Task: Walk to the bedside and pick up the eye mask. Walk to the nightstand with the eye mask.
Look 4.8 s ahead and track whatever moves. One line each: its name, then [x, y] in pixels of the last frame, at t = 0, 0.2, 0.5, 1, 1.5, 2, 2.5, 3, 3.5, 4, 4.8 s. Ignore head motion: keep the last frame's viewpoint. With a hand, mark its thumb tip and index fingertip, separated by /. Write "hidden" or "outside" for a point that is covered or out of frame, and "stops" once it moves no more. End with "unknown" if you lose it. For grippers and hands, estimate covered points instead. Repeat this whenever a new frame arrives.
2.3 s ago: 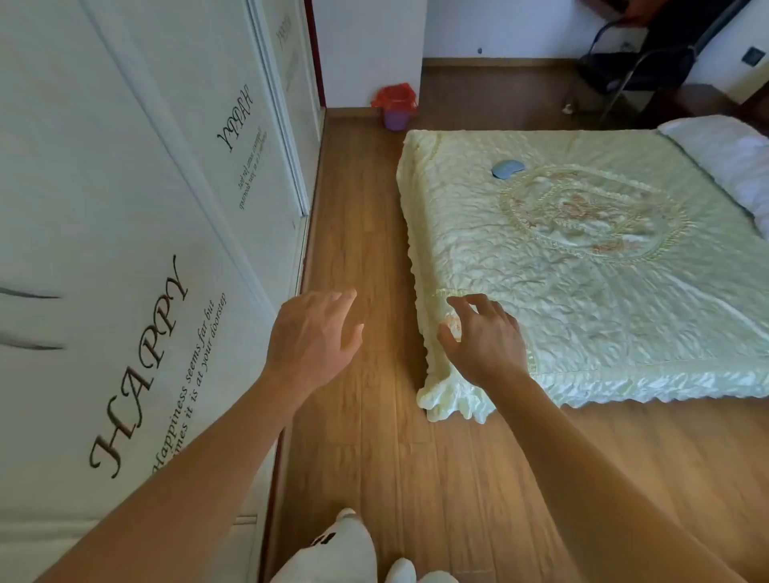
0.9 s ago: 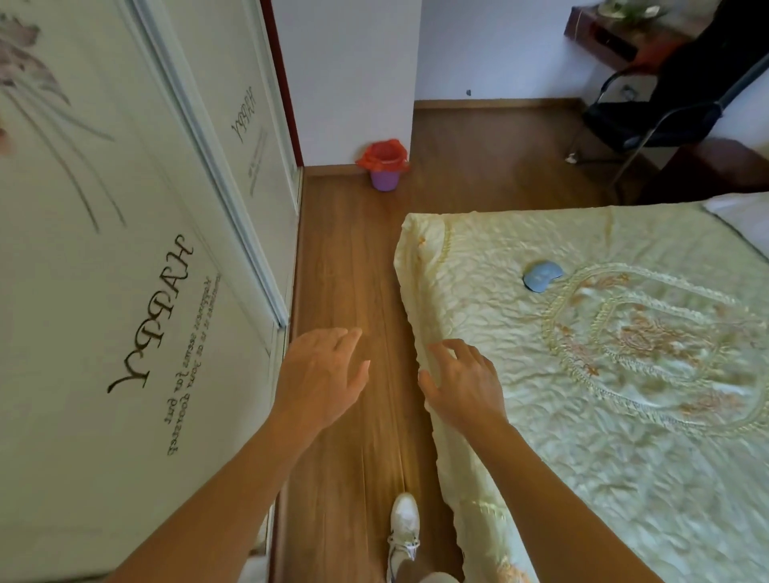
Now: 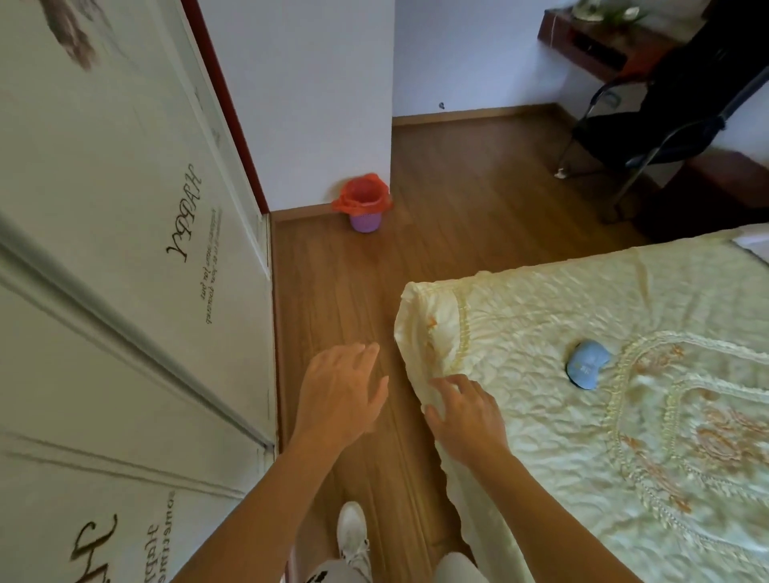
light blue eye mask with black lining: [586, 364] [586, 364] [586, 364] [586, 364] [586, 364] [586, 364] [589, 365] [618, 358] [712, 318] [746, 294] [735, 284]
left hand: [387, 377]/[372, 349] [381, 323]/[374, 300] [446, 301]/[446, 281] [591, 322]/[597, 307] [601, 332]/[610, 327] [576, 351]/[595, 350] [573, 364]/[593, 369] [616, 360]/[618, 363] [725, 306]/[731, 318] [755, 288]/[757, 298] [739, 277]/[758, 288]
right hand: [427, 404]/[432, 379] [420, 362]/[426, 346] [472, 341]/[483, 331] [608, 368]/[624, 366] [629, 365]/[645, 366] [592, 388]/[606, 377] [582, 386]/[584, 380] [633, 358]/[634, 356] [731, 291]/[727, 296] outside [749, 306]/[753, 257]

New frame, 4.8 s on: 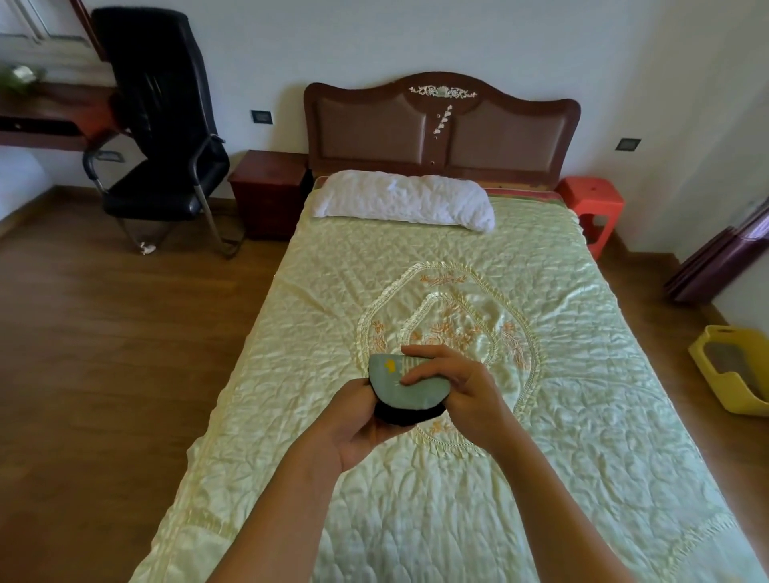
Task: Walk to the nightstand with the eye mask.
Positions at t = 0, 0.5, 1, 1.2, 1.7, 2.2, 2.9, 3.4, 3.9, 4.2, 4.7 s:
light blue eye mask with black lining: [407, 387] [412, 398] [397, 409] [371, 416] outside outside outside outside outside outside outside
left hand: [404, 382]/[422, 379] [421, 395]/[422, 384] [404, 405]/[400, 393] [376, 412]/[374, 404] outside outside outside outside outside outside outside
right hand: [432, 393]/[404, 381] [456, 403]/[430, 381] [434, 405]/[423, 403] [409, 409]/[398, 411] [259, 566]/[253, 574] outside outside outside outside outside outside

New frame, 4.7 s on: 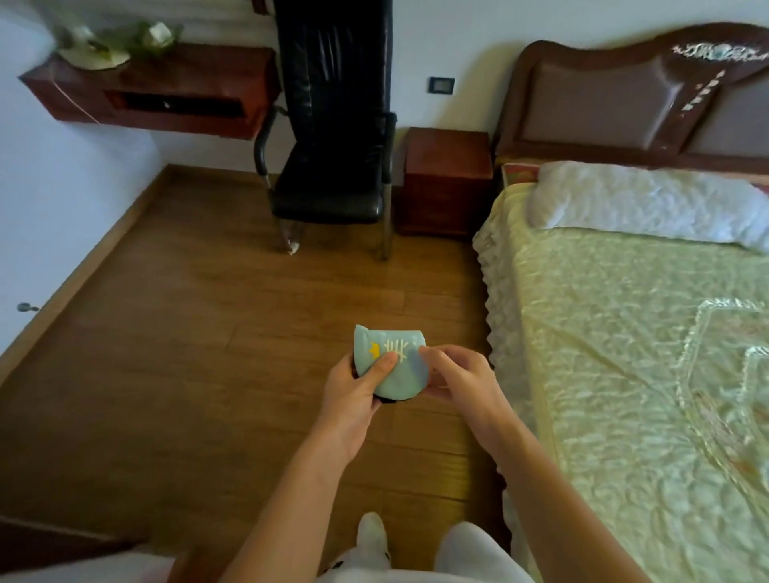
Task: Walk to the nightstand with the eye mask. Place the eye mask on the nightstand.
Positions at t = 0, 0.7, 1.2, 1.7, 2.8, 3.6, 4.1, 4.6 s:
light blue eye mask with black lining: [390, 362] [473, 180] [483, 123] [461, 69] [472, 37] [452, 103] [452, 144] [452, 141]
left hand: [397, 360]/[390, 346] [480, 171]/[470, 175] [487, 118]/[481, 118] [466, 60]/[462, 66] [476, 28]/[470, 37] [452, 101]/[448, 103] [453, 142]/[448, 143] [452, 144]/[450, 138]
right hand: [420, 349]/[412, 358] [492, 169]/[484, 185] [504, 111]/[494, 129] [476, 64]/[472, 76] [482, 35]/[479, 41] [467, 104]/[467, 107] [464, 158]/[465, 155] [461, 164]/[465, 159]

